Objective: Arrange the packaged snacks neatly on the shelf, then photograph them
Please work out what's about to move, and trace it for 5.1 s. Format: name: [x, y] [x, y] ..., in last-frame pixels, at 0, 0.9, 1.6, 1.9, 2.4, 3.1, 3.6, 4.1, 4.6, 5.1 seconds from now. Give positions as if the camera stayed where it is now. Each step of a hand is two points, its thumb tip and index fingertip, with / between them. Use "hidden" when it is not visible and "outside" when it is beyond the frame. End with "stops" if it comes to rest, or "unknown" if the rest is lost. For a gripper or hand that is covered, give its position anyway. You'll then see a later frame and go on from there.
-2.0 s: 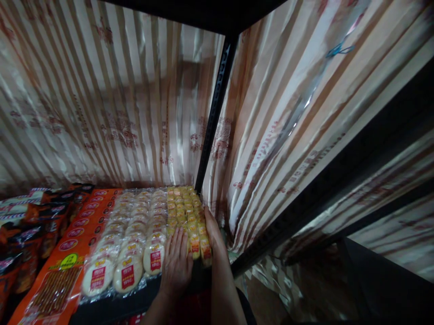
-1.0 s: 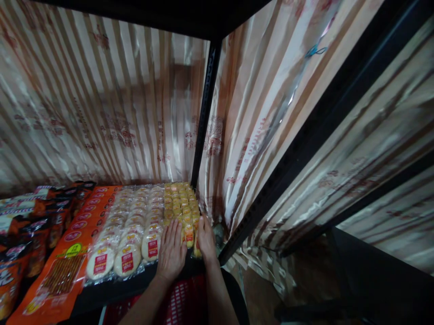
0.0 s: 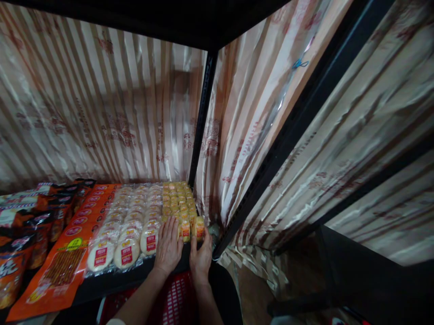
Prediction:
left hand: [178, 237]/[178, 220] [179, 237]/[178, 220] [168, 258]/[170, 241] [167, 261]/[173, 244] [175, 243]/[172, 232] [175, 235]/[173, 230] [172, 235]/[174, 229] [170, 234]/[171, 227] [170, 239]/[171, 235] [173, 244]/[176, 240]

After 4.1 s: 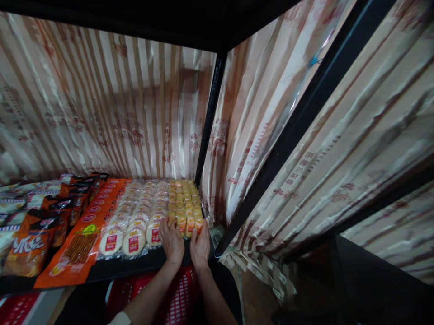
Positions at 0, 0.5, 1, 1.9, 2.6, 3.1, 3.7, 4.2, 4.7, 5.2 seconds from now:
left hand: [175, 228]/[176, 221] [175, 233]/[176, 229] [177, 238]/[180, 234] [171, 236]/[168, 223] [170, 234]/[169, 223] [166, 229]/[166, 222] [167, 228]/[166, 225] [176, 240]/[184, 229] [174, 241]/[181, 228] [173, 242]/[172, 225]
right hand: [196, 229]/[204, 220] [196, 229]/[203, 220] [196, 229]/[203, 220] [196, 229]/[202, 220] [195, 228]/[202, 219] [195, 228]/[202, 220] [195, 229]/[202, 219] [194, 228]/[204, 219] [186, 227]/[203, 217] [177, 227]/[198, 215]

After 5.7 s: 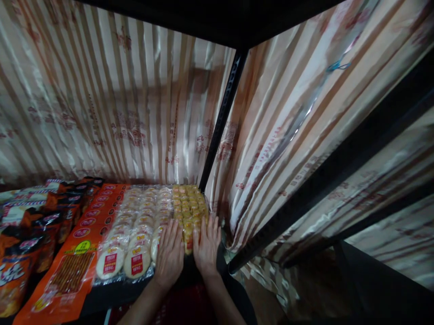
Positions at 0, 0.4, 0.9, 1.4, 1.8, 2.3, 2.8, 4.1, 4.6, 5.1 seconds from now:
left hand: [179, 243]/[184, 226] [191, 249]/[197, 235] [190, 250]/[198, 236] [191, 250]/[197, 235] [190, 249]/[197, 235] [190, 249]/[197, 235] [189, 248]/[197, 234] [190, 205]/[188, 197] [192, 200]/[192, 194] [195, 203]/[197, 195]
right hand: [196, 231]/[204, 218] [196, 216]/[194, 209] [189, 211]/[191, 204] [187, 207]/[190, 200] [186, 203]/[190, 197] [186, 201]/[190, 195] [185, 197]/[189, 192] unknown

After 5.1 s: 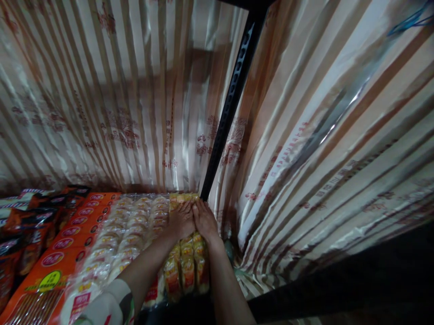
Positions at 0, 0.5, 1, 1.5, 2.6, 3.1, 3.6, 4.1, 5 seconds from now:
left hand: [195, 217]/[197, 206] [201, 217]/[203, 207] [209, 223]/[210, 215] [209, 231]/[209, 220] [210, 240]/[211, 227] [205, 243]/[205, 228] [197, 236]/[194, 220] [191, 227]/[188, 216] [186, 218]/[181, 207]
right hand: [195, 207]/[194, 201] [205, 208]/[204, 203] [209, 239]/[210, 225] [209, 245]/[212, 229] [200, 263]/[212, 242] [195, 263]/[209, 242] stops

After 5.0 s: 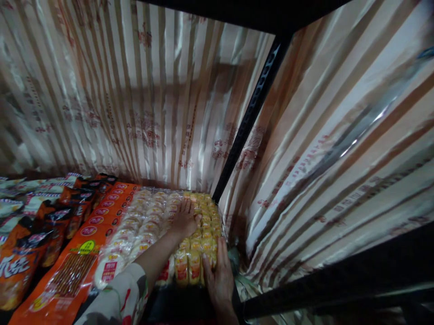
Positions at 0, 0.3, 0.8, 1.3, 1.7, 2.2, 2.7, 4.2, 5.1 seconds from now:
left hand: [199, 215]/[194, 204] [182, 213]/[182, 204] [159, 209]/[160, 199] [155, 210]/[159, 200] [152, 208]/[153, 197] [148, 224]/[151, 210] [147, 233]/[149, 215] [136, 272]/[143, 249] [187, 315]/[204, 293]
right hand: [206, 255]/[220, 238] [210, 259]/[223, 241] [168, 207]/[171, 197] [159, 202]/[165, 197] [156, 202]/[162, 196] [152, 212]/[157, 205] [145, 221]/[151, 212] [132, 272]/[140, 247] [216, 310]/[219, 282]

